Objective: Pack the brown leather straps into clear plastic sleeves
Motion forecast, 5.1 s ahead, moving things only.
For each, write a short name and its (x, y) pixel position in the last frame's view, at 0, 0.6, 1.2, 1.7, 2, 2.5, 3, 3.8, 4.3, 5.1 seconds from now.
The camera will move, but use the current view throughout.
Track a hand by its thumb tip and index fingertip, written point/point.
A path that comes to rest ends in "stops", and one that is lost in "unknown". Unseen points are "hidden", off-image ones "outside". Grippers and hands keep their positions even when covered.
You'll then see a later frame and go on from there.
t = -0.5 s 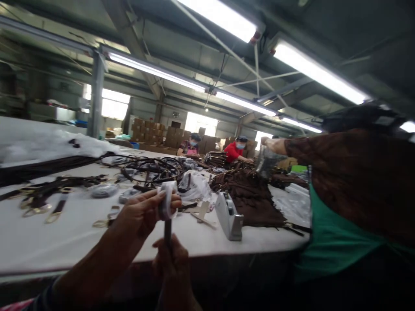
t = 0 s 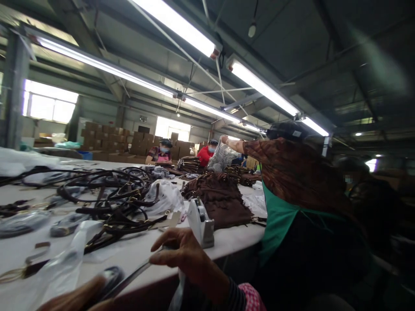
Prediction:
coiled strap in plastic sleeve: (112, 281) (128, 206) (122, 231) (119, 240) (114, 251) (124, 260) (136, 263) (130, 264) (131, 260) (130, 258)
right hand: (149, 259)/(151, 255) (123, 240)/(117, 253) (140, 244)/(135, 262) (145, 240)/(141, 238) (136, 244)/(136, 249) (144, 260)/(152, 251) (143, 262)/(135, 252) (137, 269)/(124, 250) (135, 269)/(129, 261) (131, 271)/(130, 260)

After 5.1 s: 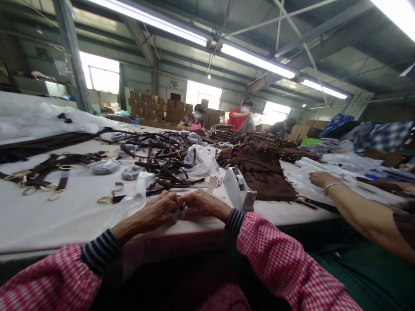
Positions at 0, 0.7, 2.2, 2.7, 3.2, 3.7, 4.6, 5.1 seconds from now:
coiled strap in plastic sleeve: (178, 208) (177, 205) (178, 207) (174, 206) (172, 210) (166, 200) (168, 208) (171, 210)
beige paper strip: (213, 196) (213, 196) (213, 196) (213, 196) (211, 196) (207, 191) (186, 205) (180, 214)
left hand: (173, 216)/(178, 216) (177, 213)/(178, 212) (178, 218)/(179, 212) (183, 217)/(179, 215) (173, 222)/(174, 219) (168, 192)/(165, 204) (166, 198)/(169, 196) unknown
right hand: (180, 218)/(179, 209) (186, 217)/(178, 207) (181, 219)/(177, 212) (182, 218)/(177, 211) (217, 200)/(214, 198) (212, 195)/(214, 196) (198, 211)/(194, 214) (189, 227)/(192, 231)

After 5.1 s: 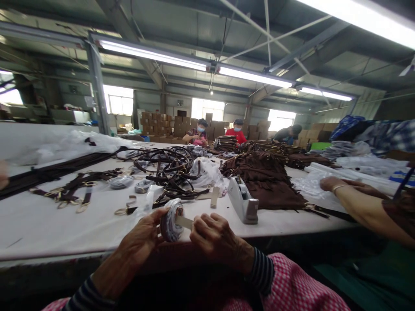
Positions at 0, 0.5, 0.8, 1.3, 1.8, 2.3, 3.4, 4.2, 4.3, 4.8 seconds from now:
coiled strap in plastic sleeve: (177, 219) (180, 221) (192, 213) (192, 218) (196, 211) (188, 213) (189, 215) (190, 211) stops
right hand: (193, 233)/(195, 238) (189, 229)/(187, 226) (199, 223)/(195, 227) (197, 222)/(194, 221) (191, 220)/(194, 220) (195, 218)/(193, 220) (202, 230)/(192, 222) (201, 230)/(192, 223) (204, 229)/(196, 219) (253, 193)/(253, 200)

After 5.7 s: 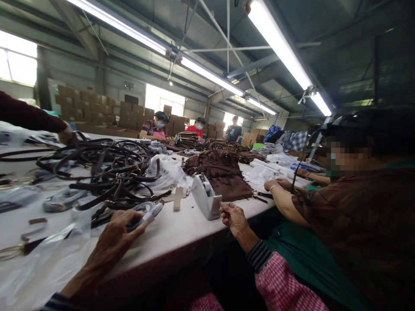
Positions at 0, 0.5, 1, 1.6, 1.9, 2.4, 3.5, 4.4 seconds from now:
coiled strap in plastic sleeve: (145, 215) (142, 214) (141, 214) (139, 210) (126, 219) (127, 225) hidden hidden
left hand: (152, 219)/(145, 219) (144, 216)/(142, 219) (144, 216)/(142, 220) (139, 212)/(136, 220) (124, 207)/(126, 217) (128, 209)/(124, 219) (133, 211)/(128, 227) (123, 225)/(118, 235)
right hand: (218, 202)/(223, 206) (190, 219)/(195, 225) (147, 213)/(155, 220) (139, 211)/(148, 218) (128, 210)/(141, 212) (136, 215)/(132, 216) unknown

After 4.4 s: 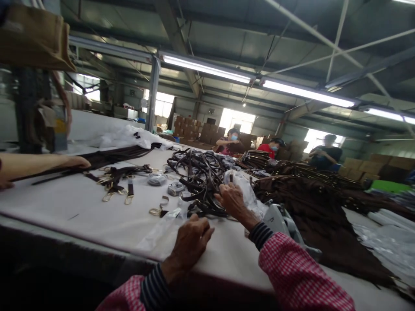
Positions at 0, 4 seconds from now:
left hand: (209, 227)/(205, 235) (136, 310)/outside
right hand: (216, 196)/(219, 195) outside

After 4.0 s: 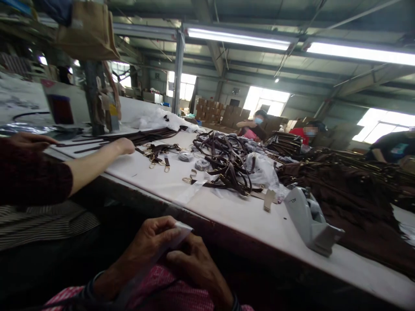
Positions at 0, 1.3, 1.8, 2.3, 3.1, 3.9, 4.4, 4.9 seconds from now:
clear plastic sleeve: (165, 246) (201, 220) (203, 216) (202, 222) (229, 239) (228, 201) (211, 195) (184, 226)
brown leather strap with gold clasp: hidden hidden (233, 183) (242, 182) (235, 190) (233, 201) (227, 194) (222, 177)
left hand: (183, 230)/(182, 236) (207, 217)/(203, 226) (206, 212)/(198, 220) (210, 214)/(198, 223) (243, 232)/(235, 233) (240, 190)/(234, 194) (227, 178)/(222, 182) (190, 222)/(187, 229)
right hand: (169, 254)/(167, 244) (195, 210)/(206, 218) (237, 181)/(238, 182) (247, 191)/(240, 187) (231, 220)/(228, 211) (250, 197)/(237, 197) (225, 199)/(219, 207) (221, 159)/(219, 162)

